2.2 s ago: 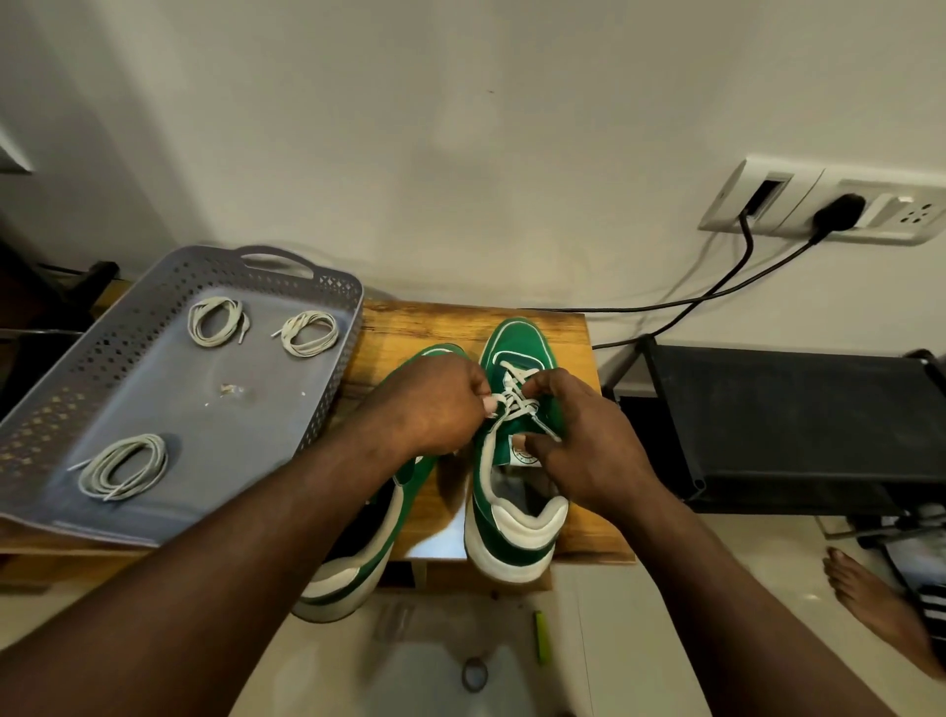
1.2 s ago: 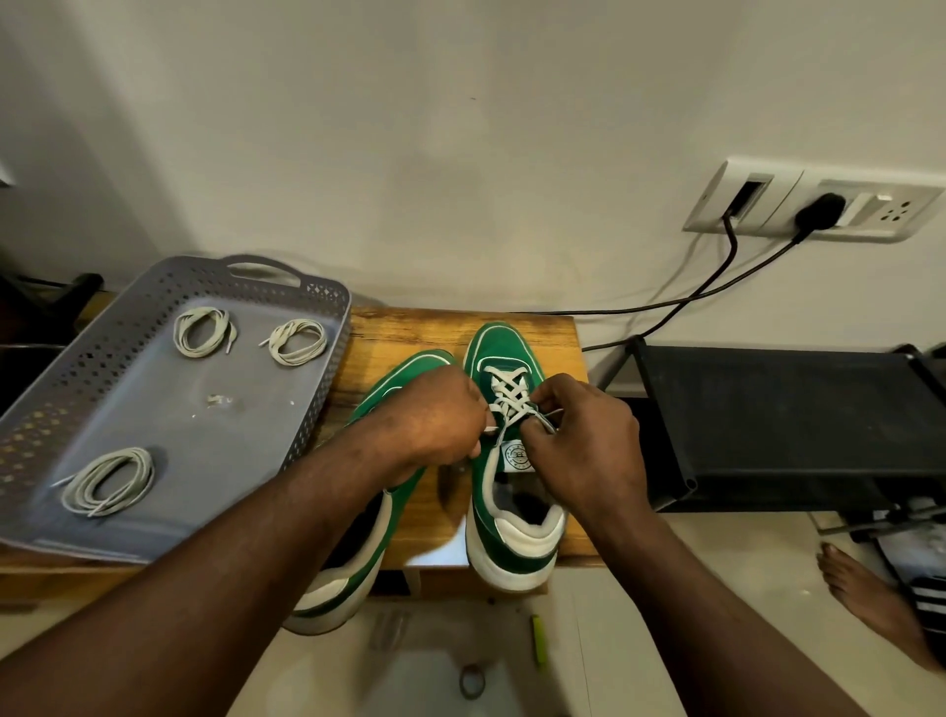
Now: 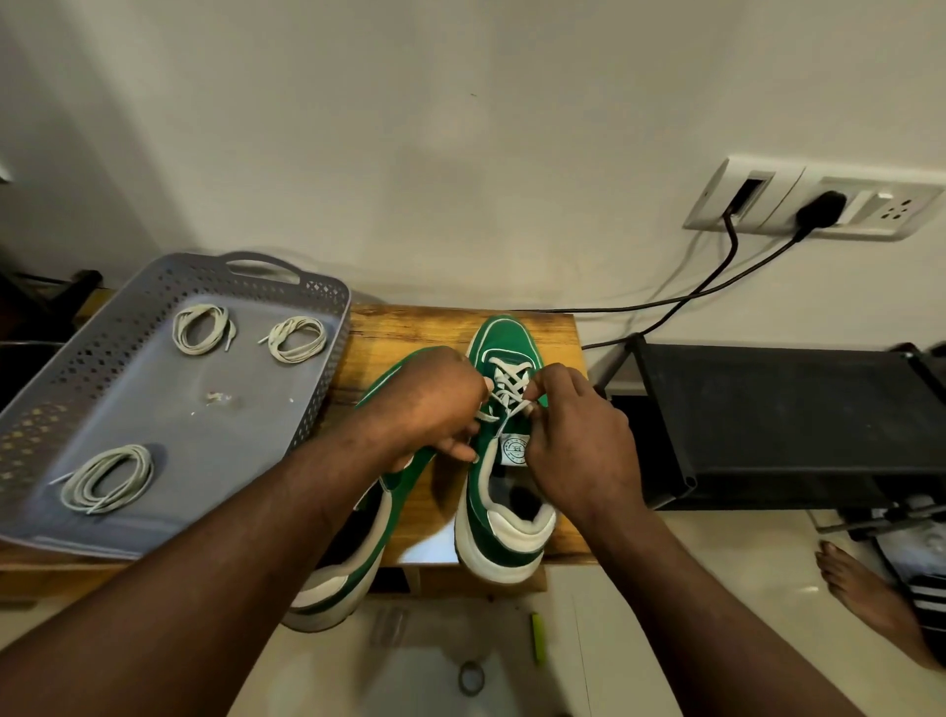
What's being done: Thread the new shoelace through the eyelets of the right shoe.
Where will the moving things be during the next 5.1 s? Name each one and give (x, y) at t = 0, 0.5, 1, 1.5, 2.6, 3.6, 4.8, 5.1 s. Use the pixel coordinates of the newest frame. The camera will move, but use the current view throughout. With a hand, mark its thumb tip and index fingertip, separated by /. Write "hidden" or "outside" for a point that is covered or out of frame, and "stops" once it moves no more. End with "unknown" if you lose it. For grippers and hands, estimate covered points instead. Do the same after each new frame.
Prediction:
white shoelace: (508, 392) (505, 395) (513, 390) (512, 390) (528, 400) (530, 403) (530, 408) (521, 398)
left hand: (478, 387)/(479, 398) (497, 345)/(506, 342) (500, 298)/(518, 295) (515, 329)/(545, 307) (519, 400)/(521, 408) (528, 419)/(532, 420) (527, 424)/(522, 436) (533, 419)/(523, 436)
right hand: (534, 412)/(532, 387) (514, 409)/(517, 375) (556, 372)/(566, 368) (553, 361)/(548, 376) (552, 428)/(553, 425) (547, 436)/(549, 420) (600, 404)/(591, 413) (540, 399)/(549, 424)

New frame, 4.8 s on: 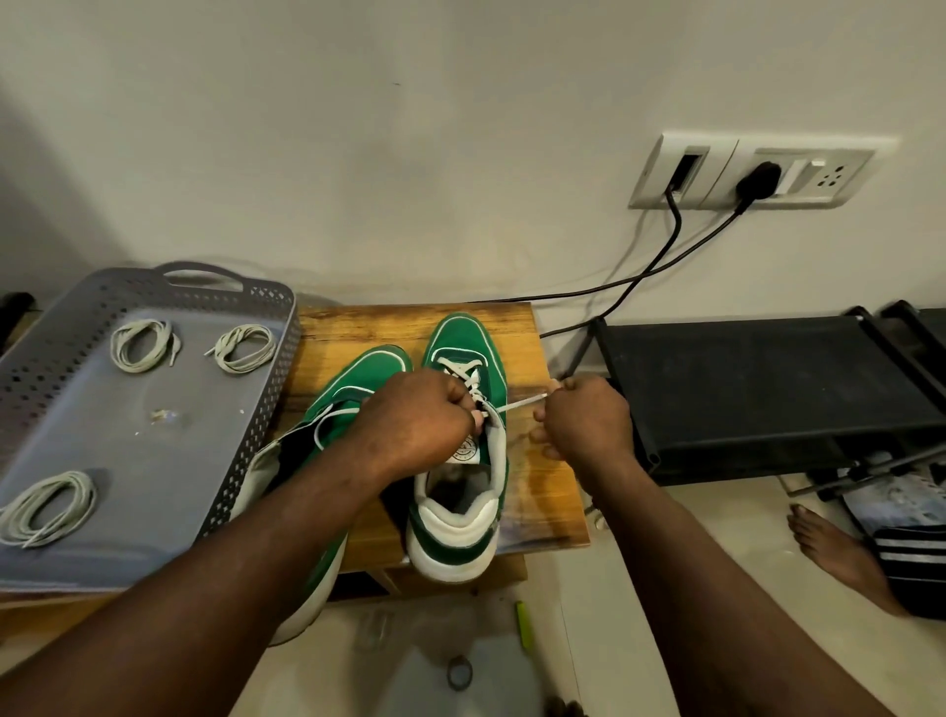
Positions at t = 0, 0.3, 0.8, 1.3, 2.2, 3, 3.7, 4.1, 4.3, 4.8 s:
white shoelace: (482, 399) (470, 390) (478, 396) (473, 399) (477, 406) (460, 397) (467, 399) (455, 382) (452, 368) (470, 353)
left hand: (478, 416)/(473, 428) (483, 411)/(474, 428) (487, 404)/(476, 423) (471, 429)/(468, 408) (451, 427)/(478, 404) (445, 405)/(425, 425) (435, 390)/(457, 389) (429, 326)/(474, 285) (459, 278)/(484, 279) (499, 262)/(514, 271)
right hand: (554, 390)/(545, 400) (489, 390)/(500, 414) (517, 405)/(529, 396) (489, 396)/(500, 418) (521, 410)/(533, 418) (487, 388)/(505, 417) (505, 367)/(495, 374) (575, 308)/(530, 286) (541, 300)/(519, 269) (566, 269)/(543, 268)

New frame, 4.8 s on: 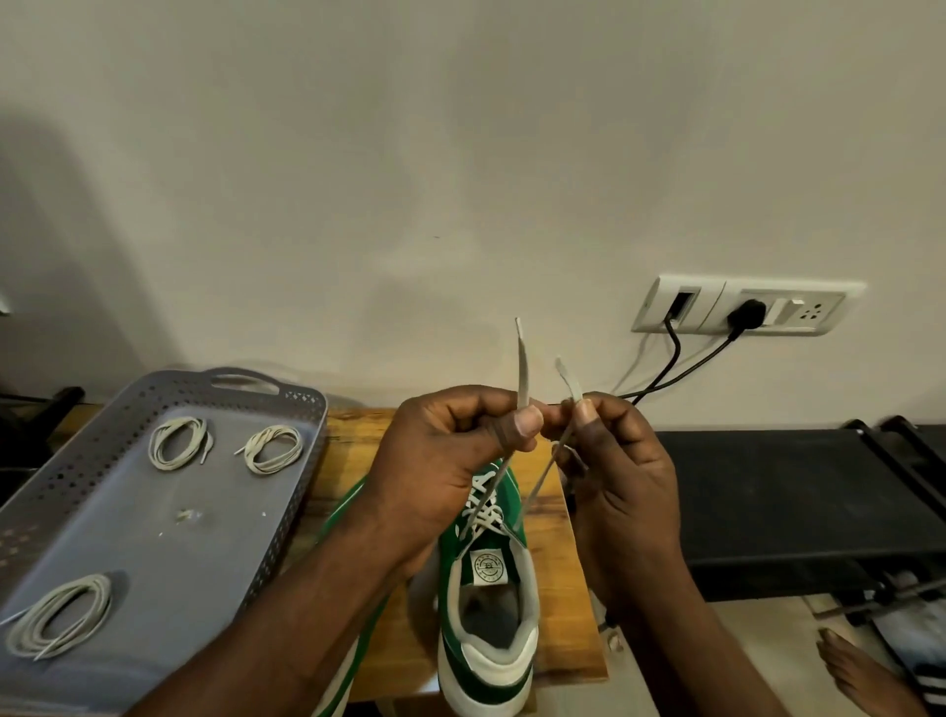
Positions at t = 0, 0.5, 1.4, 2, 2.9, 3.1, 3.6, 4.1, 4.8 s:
white shoelace: (498, 488) (498, 495) (493, 495) (494, 485) (478, 517) (478, 519) (480, 520) (478, 519) (489, 516)
left hand: (528, 415)/(539, 416) (529, 421)/(524, 402) (536, 412)/(511, 416) (492, 394)/(490, 407) (449, 514)/(441, 516) (435, 526)/(431, 517) (454, 524)/(465, 515) (444, 526)/(453, 520) (502, 551)/(492, 502)
right hand: (583, 415)/(563, 410) (562, 428)/(543, 413) (535, 431)/(516, 430) (589, 408)/(575, 400) (561, 493)/(569, 514) (571, 513)/(583, 526) (493, 551)/(517, 542) (519, 541)/(529, 542) (517, 484)/(497, 506)

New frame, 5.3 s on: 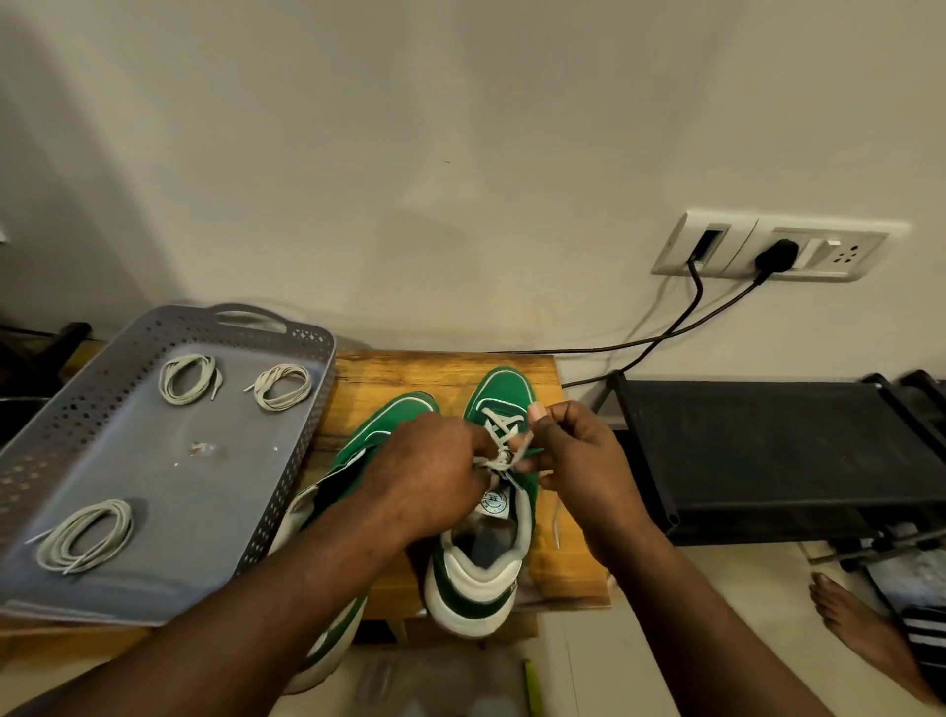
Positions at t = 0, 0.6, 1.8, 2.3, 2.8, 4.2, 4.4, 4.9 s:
white shoelace: (503, 451) (498, 448) (499, 455) (502, 431) (511, 450) (492, 443) stops
left hand: (494, 467)/(499, 437) (490, 461)/(495, 438) (474, 441)/(476, 463) (484, 405)/(497, 423) (507, 411)/(519, 422) (497, 411)/(489, 420) (500, 408)/(488, 422) (486, 419)/(483, 416)
right hand: (536, 408)/(529, 429) (507, 456)/(510, 464) (535, 440)/(528, 470) (549, 397)/(514, 404) (546, 391)/(523, 411) (501, 434)/(501, 400) (501, 431)/(498, 410) (494, 437)/(480, 425)

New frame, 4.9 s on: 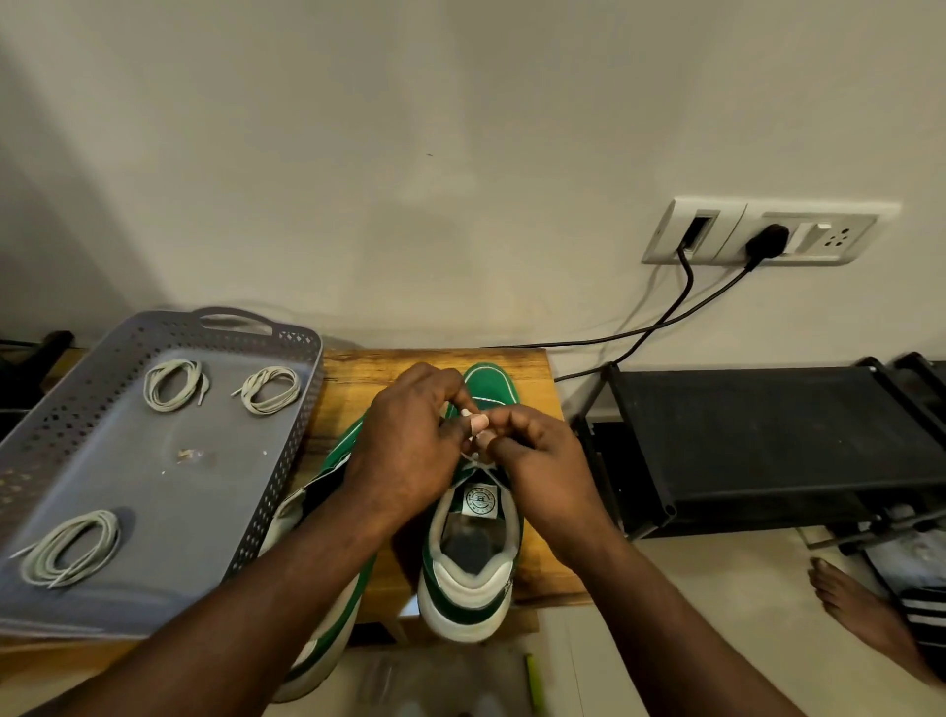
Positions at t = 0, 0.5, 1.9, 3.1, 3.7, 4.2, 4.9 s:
green and white sneaker: (475, 501) (475, 501) (475, 501) (475, 501) (486, 503) (480, 538) (423, 563)
green and white sneaker: (331, 525) (331, 525) (331, 525) (331, 525) (331, 525) (331, 525) (266, 608)
left hand: (475, 416)/(471, 413) (466, 402)/(462, 407) (479, 413)/(484, 423) (457, 409)/(439, 425) (474, 404)/(459, 415) (469, 499)/(484, 469) (348, 558)/(366, 466)
right hand: (484, 434)/(469, 423) (488, 428)/(484, 441) (506, 433)/(507, 418) (525, 454)/(516, 460) (499, 472)/(480, 500) (492, 489)/(506, 458) (451, 597)/(469, 527)

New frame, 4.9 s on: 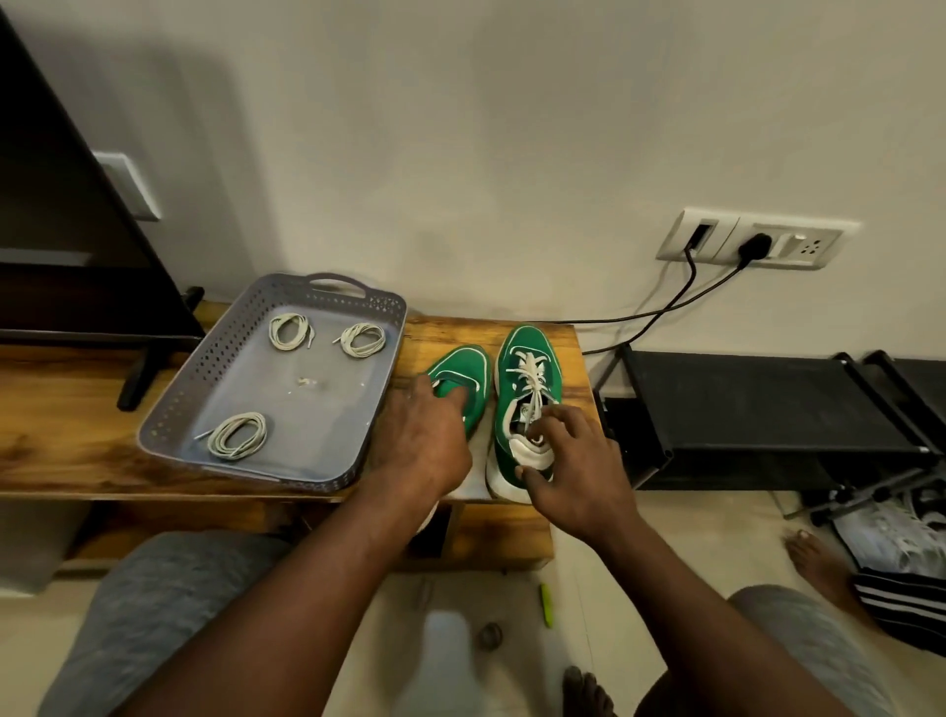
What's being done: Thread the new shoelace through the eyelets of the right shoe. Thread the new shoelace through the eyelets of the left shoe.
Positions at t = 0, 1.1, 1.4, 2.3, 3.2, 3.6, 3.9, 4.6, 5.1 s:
white shoelace: (236, 436) (236, 436) (236, 436) (236, 436) (354, 408) (414, 393) (465, 410) (483, 348) (494, 361)
left hand: (452, 437)/(463, 380) (477, 475)/(487, 434) (478, 480)/(489, 436) (440, 479)/(472, 439) (272, 441)/(268, 424) (404, 409)/(428, 398) (457, 409)/(485, 371) (459, 327)/(466, 295) (483, 396)/(471, 378)
right hand: (519, 470)/(530, 429) (511, 468)/(519, 436) (525, 464)/(520, 434) (524, 487)/(529, 439) (501, 451)/(510, 441) (501, 451)/(510, 439) (506, 417)/(522, 401) (547, 365)/(537, 359) (571, 352)/(560, 354)

